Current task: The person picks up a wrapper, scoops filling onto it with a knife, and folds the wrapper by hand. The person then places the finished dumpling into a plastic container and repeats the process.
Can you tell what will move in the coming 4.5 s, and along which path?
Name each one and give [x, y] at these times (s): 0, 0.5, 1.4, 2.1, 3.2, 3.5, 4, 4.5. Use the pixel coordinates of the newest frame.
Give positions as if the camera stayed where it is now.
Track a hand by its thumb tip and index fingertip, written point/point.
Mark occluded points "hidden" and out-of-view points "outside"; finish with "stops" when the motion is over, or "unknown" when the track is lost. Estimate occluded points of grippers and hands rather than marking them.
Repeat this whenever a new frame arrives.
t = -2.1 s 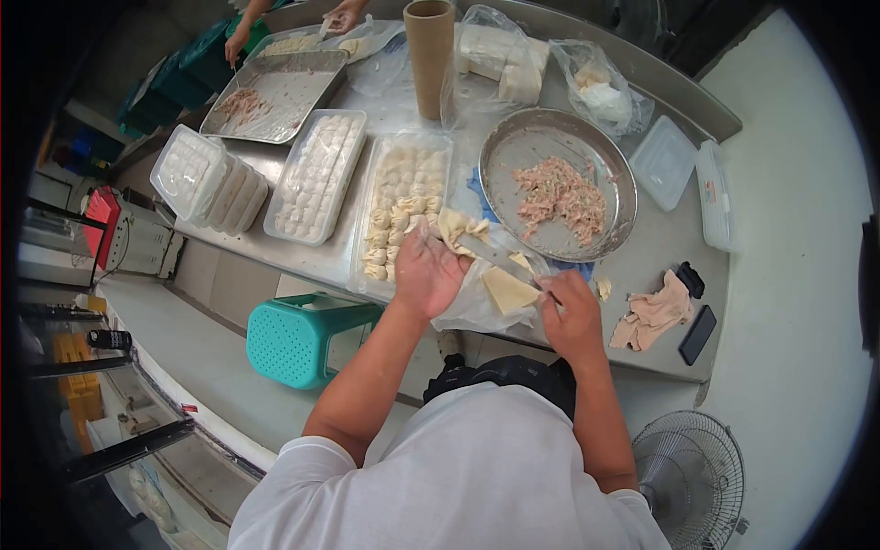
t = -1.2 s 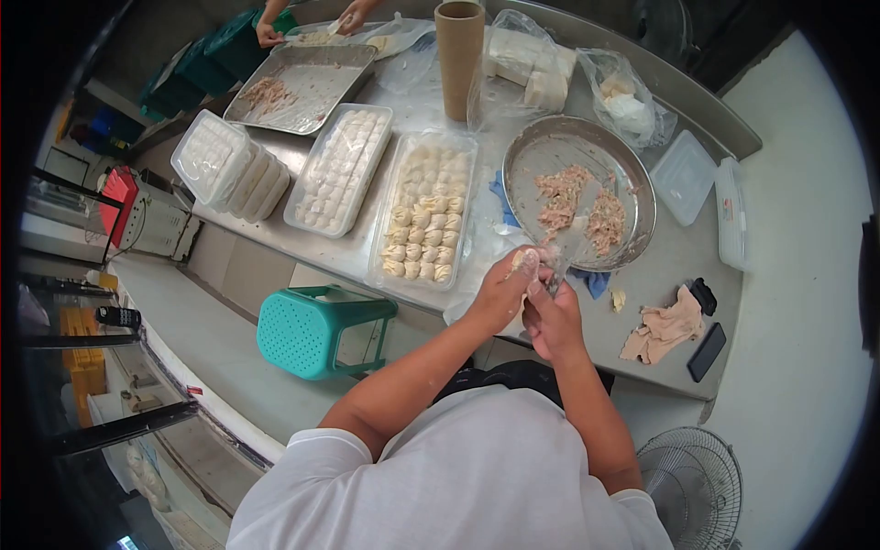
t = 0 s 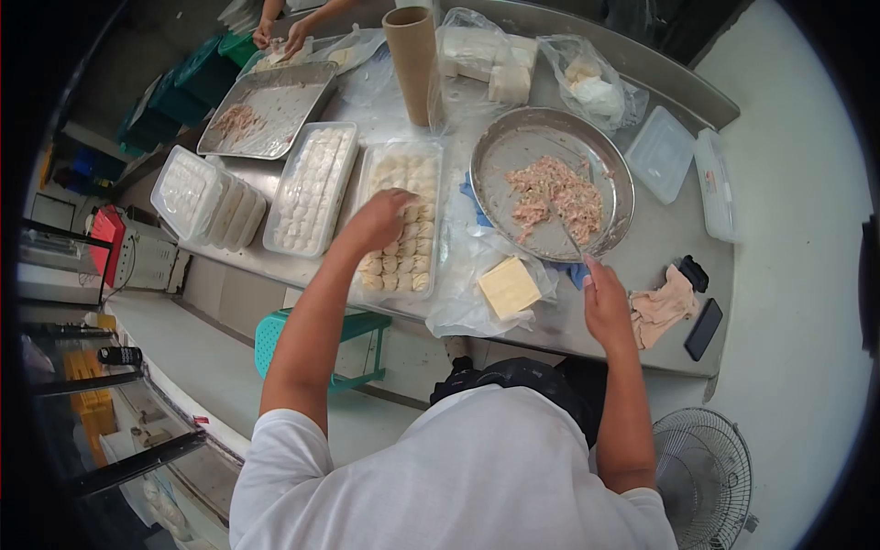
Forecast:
metal knife: [572, 242] [558, 253] [559, 240] [541, 254] [547, 255] [568, 243] [539, 241] [543, 244]
yellow dumpling wrapper: [509, 287] [523, 280] [469, 260] [472, 244] [489, 243] [480, 219] [466, 240] [465, 239]
left hand: [398, 216]/[415, 193] [526, 305]/[530, 282] [443, 240]/[460, 230] [451, 223]/[472, 217] [468, 220]/[490, 213] [455, 201]/[475, 191] [440, 220]/[460, 211] [438, 220]/[458, 211]
right hand: [588, 276]/[585, 258] [593, 260]/[583, 256] [594, 252]/[589, 246] [581, 263]/[575, 258] [584, 272]/[578, 261] [601, 263]/[596, 253] [573, 253]/[567, 250] [575, 252]/[568, 248]

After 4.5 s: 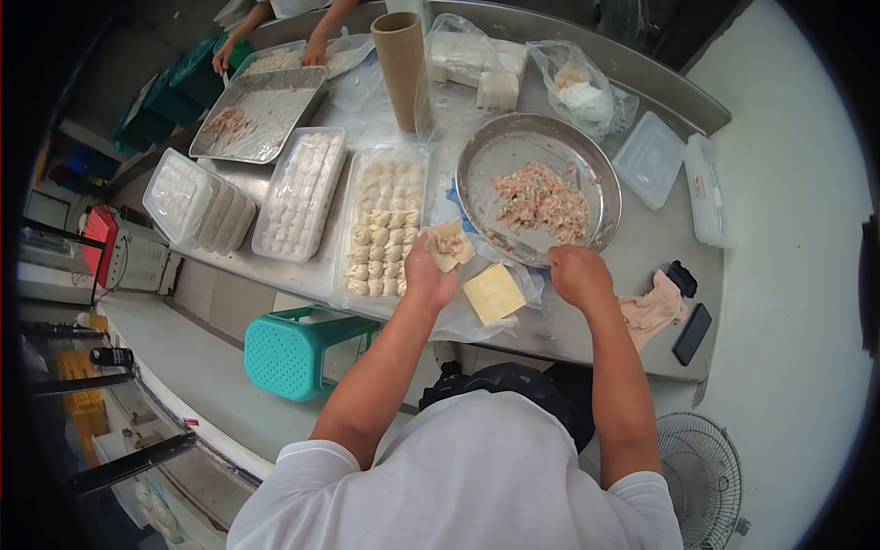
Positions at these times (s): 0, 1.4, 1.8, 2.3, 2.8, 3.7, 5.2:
metal knife: [528, 250] [537, 252] [523, 246] [524, 251] [513, 256] [548, 232] [544, 254]
yellow dumpling wrapper: [450, 245] [463, 256] [476, 281] [369, 219] [368, 219] hidden hidden
left hand: [424, 226]/[443, 217] [483, 242]/[481, 253] [475, 290]/[482, 265] [359, 222]/[372, 205] [357, 225]/[373, 204] [485, 283]/[488, 260] [492, 281]/[490, 268]
right hand: [560, 258]/[553, 254] [514, 293]/[520, 291] [490, 274]/[486, 267] [502, 293]/[500, 289] [495, 300]/[493, 297] [558, 255]/[549, 243] [556, 275]/[553, 263]

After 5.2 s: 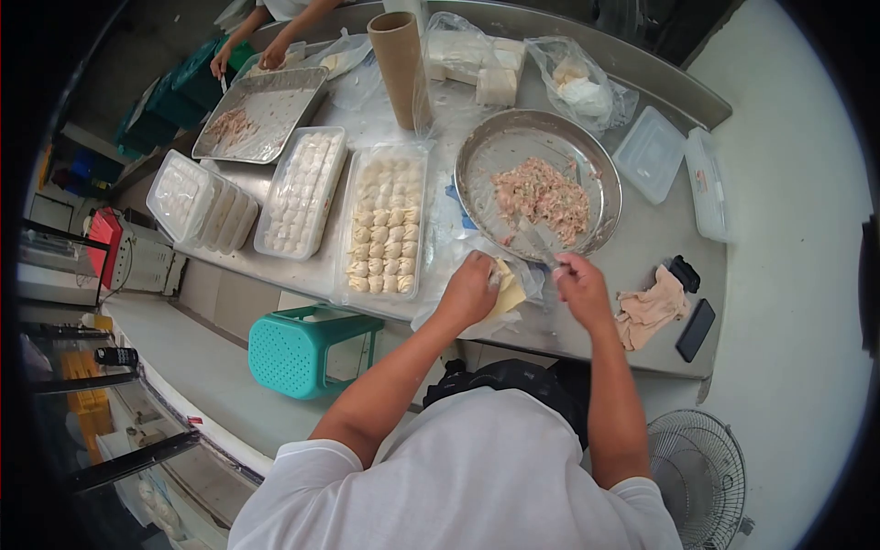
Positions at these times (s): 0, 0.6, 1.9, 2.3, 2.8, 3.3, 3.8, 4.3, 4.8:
metal knife: [543, 249] [518, 256] [524, 283] [532, 242] [537, 239] [562, 257] [552, 238] [550, 231] [527, 252]
yellow dumpling wrapper: [503, 285] [434, 242] [456, 254] [504, 269] [413, 208] [410, 201] hidden hidden hidden
yellow dumpling wrapper: hidden [491, 290] [491, 290] [491, 290] [491, 290] [491, 290] [507, 282] [447, 253] [467, 244]
left hand: [492, 276]/[489, 263] [409, 236]/[426, 222] [467, 256]/[459, 246] [507, 256]/[515, 252] [415, 208]/[419, 198] [399, 209]/[418, 190] [509, 298]/[510, 282] [426, 231]/[444, 223] [443, 221]/[465, 215]
right hand: [556, 270]/[552, 258] [521, 280]/[520, 267] [554, 303]/[549, 290] [502, 279]/[500, 271] [511, 277]/[510, 268] [558, 285]/[560, 271] [577, 254]/[567, 249] [573, 245]/[566, 236] [564, 271]/[557, 260]

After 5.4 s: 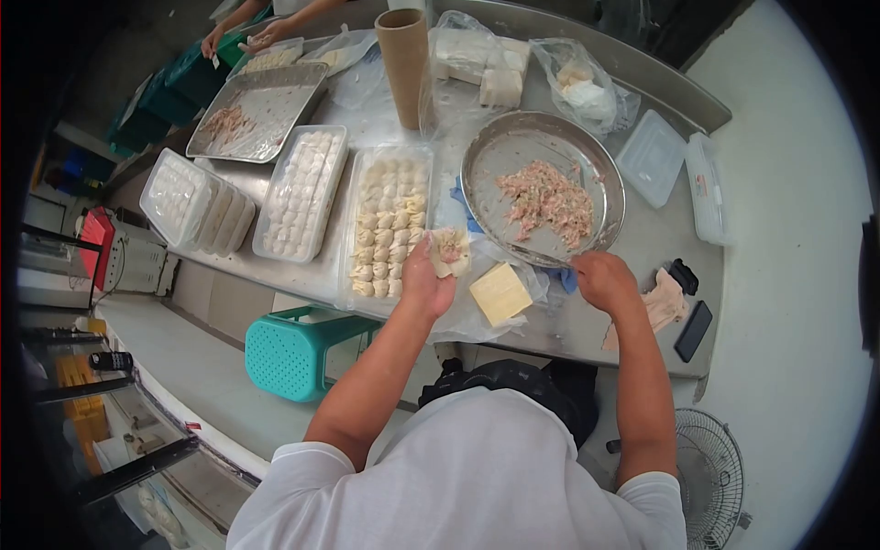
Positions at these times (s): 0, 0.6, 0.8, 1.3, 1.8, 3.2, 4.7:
metal knife: [545, 257] [544, 254] [545, 263] [547, 256] [516, 261] [536, 247] [552, 259]
yellow dumpling wrapper: [450, 252] [466, 252] [461, 252] [464, 249] [466, 239] [446, 248] hidden
yellow dumpling wrapper: [500, 294] [500, 294] [500, 294] [500, 294] [500, 294] [500, 294] [516, 284]
left hand: [426, 230]/[446, 224] [442, 227]/[464, 222] [437, 226]/[460, 222] [438, 225]/[461, 219] [442, 218]/[468, 211] [450, 251]/[448, 237] [517, 305]/[519, 290]
right hand: [581, 266]/[574, 262] [577, 265]/[574, 266] [578, 270]/[572, 264] [580, 268]/[576, 265] [549, 290]/[543, 276] [506, 288]/[503, 281] [583, 264]/[577, 259]

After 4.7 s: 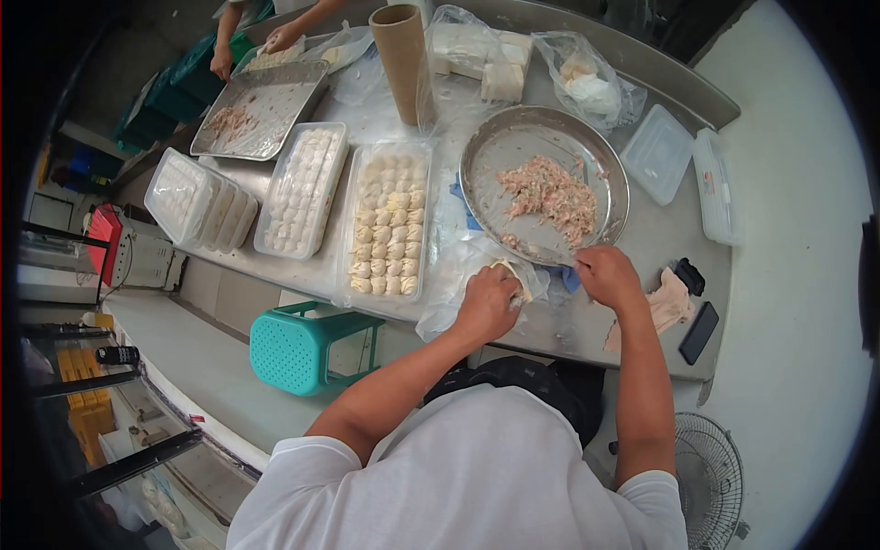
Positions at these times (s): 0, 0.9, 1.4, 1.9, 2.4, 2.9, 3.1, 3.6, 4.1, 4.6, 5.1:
metal knife: [551, 257] [545, 251] [516, 269] [517, 273] [537, 284] [560, 265] [555, 262] [567, 259] [569, 227] [549, 229] [536, 251]
yellow dumpling wrapper: [514, 282] [484, 275] [469, 250] [458, 247] [465, 264] [503, 282] [495, 296] [382, 202] hidden hidden hidden
yellow dumpling wrapper: hidden [500, 296] [500, 296] [500, 296] [500, 296] [500, 296] [500, 296] [500, 296] [500, 296] [515, 284] [472, 269]
left hand: [515, 304]/[517, 288] [476, 259]/[478, 254] [455, 229]/[479, 227] [443, 228]/[464, 223] [485, 272]/[479, 257] [515, 272]/[519, 256] [499, 300]/[509, 282] [377, 205]/[390, 189] [500, 283]/[507, 261] [513, 301]/[513, 289] [452, 251]/[461, 246]
right hand: [583, 263]/[578, 257] [578, 259]/[579, 258] [553, 295]/[549, 280] [555, 301]/[552, 286] [571, 305]/[571, 294] [517, 278]/[516, 276] [512, 287]/[510, 281] [535, 295]/[531, 291] [583, 244]/[578, 234] [582, 243]/[573, 235] [566, 257]/[560, 249]

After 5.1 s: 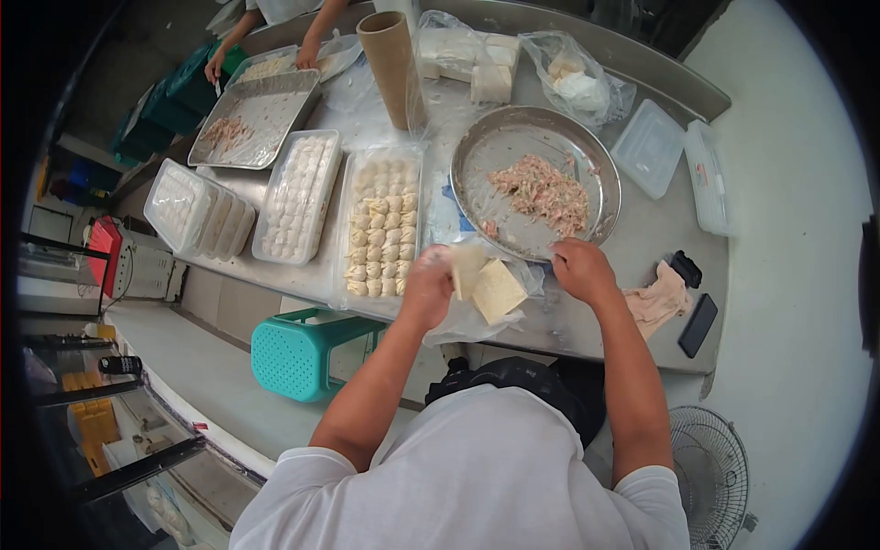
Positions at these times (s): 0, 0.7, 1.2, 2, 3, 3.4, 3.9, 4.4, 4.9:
metal knife: [528, 249] [499, 264] [502, 282] [541, 232] [584, 238] [546, 239] [556, 252] [509, 252] [522, 239]
yellow dumpling wrapper: [465, 268] [458, 243] [452, 257] [468, 281] hidden hidden hidden hidden hidden
yellow dumpling wrapper: [498, 291] [498, 291] [498, 291] [498, 291] [498, 291] [489, 277] [479, 275] [469, 224] [470, 227]
left hand: [445, 251]/[454, 246] [448, 225]/[464, 217] [471, 267]/[468, 242] [478, 279]/[481, 259] [425, 237]/[437, 213] [511, 302]/[516, 286] [472, 259]/[474, 254] [458, 208]/[469, 194] [457, 216]/[465, 198]
right hand: [559, 254]/[552, 245] [551, 290]/[544, 275] [541, 299]/[532, 287] [497, 270]/[491, 264] [588, 261]/[583, 246] [575, 255]/[572, 256] [579, 261]/[578, 254] [550, 280]/[542, 264] [569, 275]/[558, 254]

